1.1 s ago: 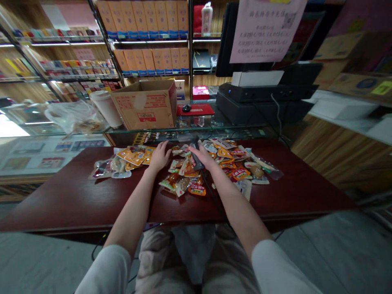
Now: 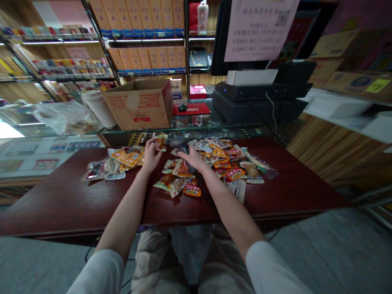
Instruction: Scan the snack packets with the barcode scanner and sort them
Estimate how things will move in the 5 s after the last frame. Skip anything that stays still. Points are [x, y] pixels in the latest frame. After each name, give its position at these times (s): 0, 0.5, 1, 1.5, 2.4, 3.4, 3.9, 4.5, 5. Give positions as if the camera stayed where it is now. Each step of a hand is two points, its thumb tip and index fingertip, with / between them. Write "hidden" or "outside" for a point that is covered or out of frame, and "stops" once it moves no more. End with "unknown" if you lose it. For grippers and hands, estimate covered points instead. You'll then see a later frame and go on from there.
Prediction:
black barcode scanner: [183, 150] [189, 155] [189, 157] [189, 156] [187, 158] [186, 160] [186, 161] [187, 163] [186, 165]
small gold-edged snack packet: [159, 142] [157, 145] [157, 146] [155, 148] [146, 154] [143, 158] [143, 158] hidden hidden
green-edged brown snack packet: [165, 183] [165, 183] [165, 183] [165, 183] [165, 183] [163, 174] [157, 175] [151, 158] [152, 155]
left hand: [161, 149]/[159, 150] [157, 152]/[158, 151] [155, 153]/[155, 152] [160, 148]/[152, 145] [147, 146]/[140, 142] [173, 165]/[168, 162] [162, 176]/[163, 165] [159, 161]/[155, 155] [158, 160]/[155, 152]
right hand: [177, 152]/[181, 149] [183, 148]/[181, 151] [182, 151]/[180, 153] [182, 151]/[179, 153] [179, 154]/[178, 154] [178, 154]/[179, 157] stops

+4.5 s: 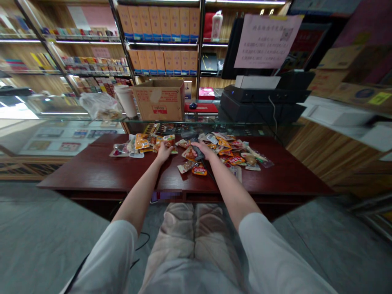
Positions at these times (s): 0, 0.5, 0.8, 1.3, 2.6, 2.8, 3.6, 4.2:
black barcode scanner: [197, 149] [196, 150] [196, 148] [195, 145] [202, 145] [205, 144] [204, 145] [201, 142]
green-edged brown snack packet: [168, 142] [168, 140] [169, 139] [164, 133] [160, 132] [156, 139] [152, 136] [152, 136]
clear packet of brown meat: hidden hidden hidden [184, 141] [184, 141] [184, 141] [184, 140] [177, 131]
left hand: [172, 147]/[169, 142] [172, 146]/[169, 140] [169, 143]/[170, 140] [165, 134]/[167, 136] [165, 132]/[161, 136] [157, 137]/[154, 139] [181, 142]/[177, 139] [176, 132]/[173, 132]
right hand: [190, 143]/[190, 145] [189, 144]/[190, 144] [190, 144]/[189, 144] [191, 143]/[189, 145] [197, 138]/[196, 139] [201, 136]/[200, 137] [199, 137]/[201, 138] [196, 139]/[198, 139]

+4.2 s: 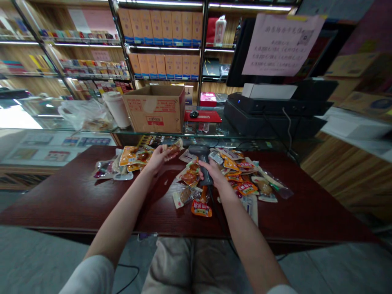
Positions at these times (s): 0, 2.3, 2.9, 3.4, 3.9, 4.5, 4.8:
black barcode scanner: [203, 164] [210, 164] [199, 168] [206, 168] [215, 166] [204, 159] [204, 163]
clear packet of brown meat: [173, 151] [148, 166] hidden hidden hidden hidden hidden
silver and purple snack packet: [187, 156] hidden [169, 153] [147, 150] [151, 154] hidden hidden
pale-edged orange meat packet: [189, 175] [189, 175] [189, 175] [189, 175] [192, 172] [179, 162] [172, 157]
right hand: [197, 161]/[200, 160] [204, 157]/[203, 158] [192, 167]/[195, 166] [200, 162]/[200, 161] [208, 157]/[209, 157] [199, 151]/[198, 153] [198, 156]/[196, 157]

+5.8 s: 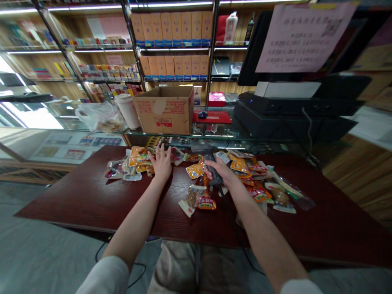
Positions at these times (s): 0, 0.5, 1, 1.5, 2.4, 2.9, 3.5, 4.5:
black barcode scanner: [211, 164] [214, 164] [221, 165] [216, 166] [212, 164] [206, 167] [225, 163] [224, 163]
small round brown snack packet: [192, 158] [192, 158] [188, 156] [184, 153] [170, 153] [167, 154] [155, 153] [152, 154]
flat orange snack packet: [195, 170] [195, 170] [195, 170] [195, 170] [195, 170] [195, 170] [195, 170] [184, 156]
left hand: [171, 158]/[172, 148] [177, 162]/[171, 158] unknown
right hand: [203, 162]/[202, 161] [206, 160]/[208, 160] [212, 158]/[214, 157] [209, 159]/[208, 159] [207, 162]/[207, 162] [199, 168]/[198, 166] [216, 157]/[217, 156] [216, 157]/[217, 156]

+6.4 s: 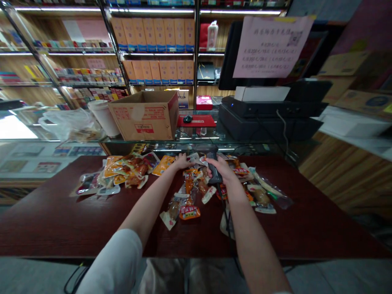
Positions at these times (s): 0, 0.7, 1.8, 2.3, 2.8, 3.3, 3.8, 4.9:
black barcode scanner: [213, 167] [208, 169] [201, 172] [207, 171] [208, 171] [201, 172] [192, 172] [217, 171]
white and purple snack packet: [194, 159] [171, 159] [157, 166] stops
clear snack packet with white label: [171, 212] [171, 212] [171, 212] [184, 192] [181, 184] [163, 163] [159, 164] [146, 162]
long orange drumstick packet with red label: [190, 198] [190, 198] [190, 198] [190, 198] [190, 198] [190, 198] [190, 198] [189, 178]
left hand: [195, 164]/[188, 157] [172, 164]/[168, 151] [153, 166]/[153, 156] [186, 182]/[188, 171] [181, 190]/[181, 180] [166, 164]/[159, 164] [161, 162]/[157, 157] [192, 179]/[181, 170]
right hand: [204, 158]/[205, 159] [198, 162]/[200, 161] [191, 166]/[194, 165] [197, 163]/[199, 162] [197, 163]/[200, 162] [191, 168]/[195, 164] [182, 173]/[186, 170] [207, 160]/[207, 162]

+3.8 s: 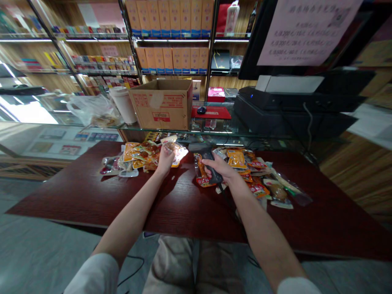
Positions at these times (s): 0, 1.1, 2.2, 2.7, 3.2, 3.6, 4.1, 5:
black barcode scanner: [209, 162] [233, 163] [219, 160] [216, 162] [217, 161] [227, 159] [246, 162] [236, 164]
clear snack packet with white label: [175, 152] [162, 150] hidden hidden hidden hidden hidden hidden
long orange drumstick packet with red label: [202, 170] [205, 168] [179, 151] [172, 158] [174, 158] [160, 150] [165, 162] [165, 162]
brown snack packet with white end: [219, 183] [219, 183] [219, 183] [219, 183] [219, 183] [219, 183] [219, 183] [192, 159]
left hand: [177, 151]/[172, 145] [206, 169]/[194, 160] [176, 145]/[177, 146] [176, 145]/[180, 151] [179, 146]/[180, 153] [167, 144]/[163, 143] [192, 155]/[192, 150] [187, 151]/[184, 152]
right hand: [200, 161]/[203, 159] [224, 151]/[223, 153] [213, 155]/[209, 155] [209, 157]/[206, 157] [210, 156]/[206, 156] [220, 151]/[218, 150] [236, 151]/[238, 149] [226, 153]/[225, 154]

